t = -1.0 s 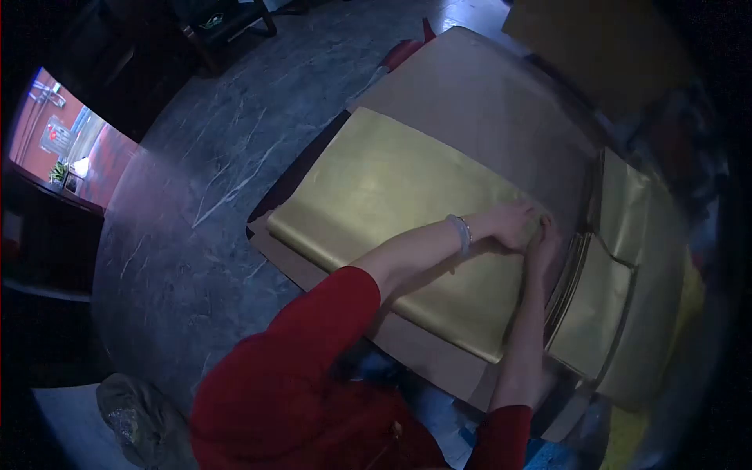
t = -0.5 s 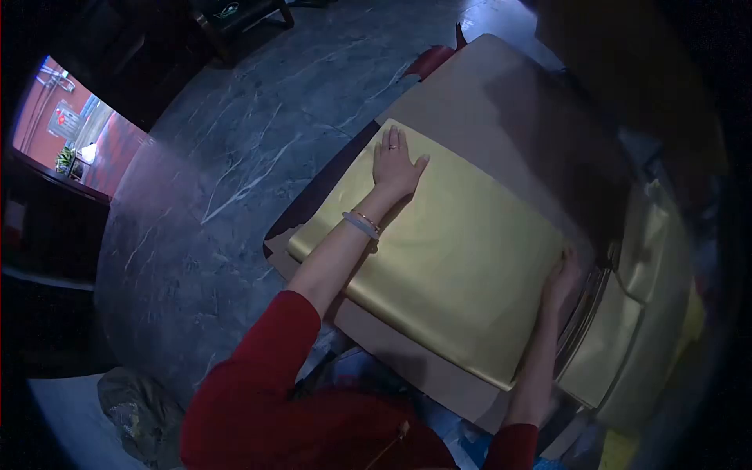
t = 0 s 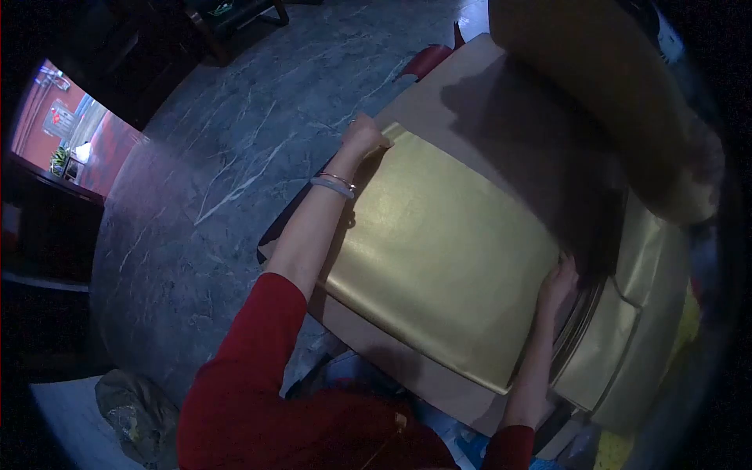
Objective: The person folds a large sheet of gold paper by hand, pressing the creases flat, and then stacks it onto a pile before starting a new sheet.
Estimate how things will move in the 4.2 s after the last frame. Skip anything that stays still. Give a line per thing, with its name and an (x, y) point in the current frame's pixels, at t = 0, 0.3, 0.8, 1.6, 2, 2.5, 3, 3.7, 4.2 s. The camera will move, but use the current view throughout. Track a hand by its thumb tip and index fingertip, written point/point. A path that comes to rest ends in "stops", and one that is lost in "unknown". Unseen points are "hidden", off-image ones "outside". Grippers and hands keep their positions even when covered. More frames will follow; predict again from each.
large folded gold paper sheet: (444, 250) (446, 248) (453, 245) (427, 247) (433, 250) (440, 253) (435, 251) (456, 257) (444, 264)
left hand: (390, 146)/(370, 127) (397, 139)/(385, 128) (394, 125)/(388, 127) (462, 198)/(459, 170) (407, 199)/(392, 170) (378, 228)/(376, 194) (354, 241)/(355, 207) (377, 235)/(378, 200) (387, 263)/(402, 231)
right hand: (558, 268)/(564, 253) (558, 267)/(564, 251) (563, 266)/(568, 253) (554, 259)/(558, 244) (556, 256)/(559, 244) (563, 256)/(566, 244) (564, 258)/(568, 245) (557, 262)/(562, 249) (445, 232)/(464, 217)

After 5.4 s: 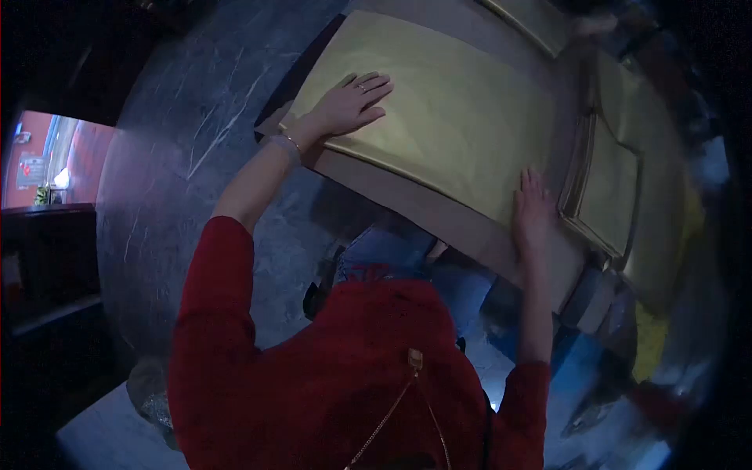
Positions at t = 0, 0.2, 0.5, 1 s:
large folded gold paper sheet: (435, 108) (423, 105) stops
left hand: (382, 111)/(389, 86) (408, 108)/(410, 92) (510, 196)/(506, 167) (464, 172)/(456, 143)
right hand: (521, 192)/(529, 172) (517, 188)/(523, 167) (502, 187)/(507, 167) (508, 186)/(512, 167)

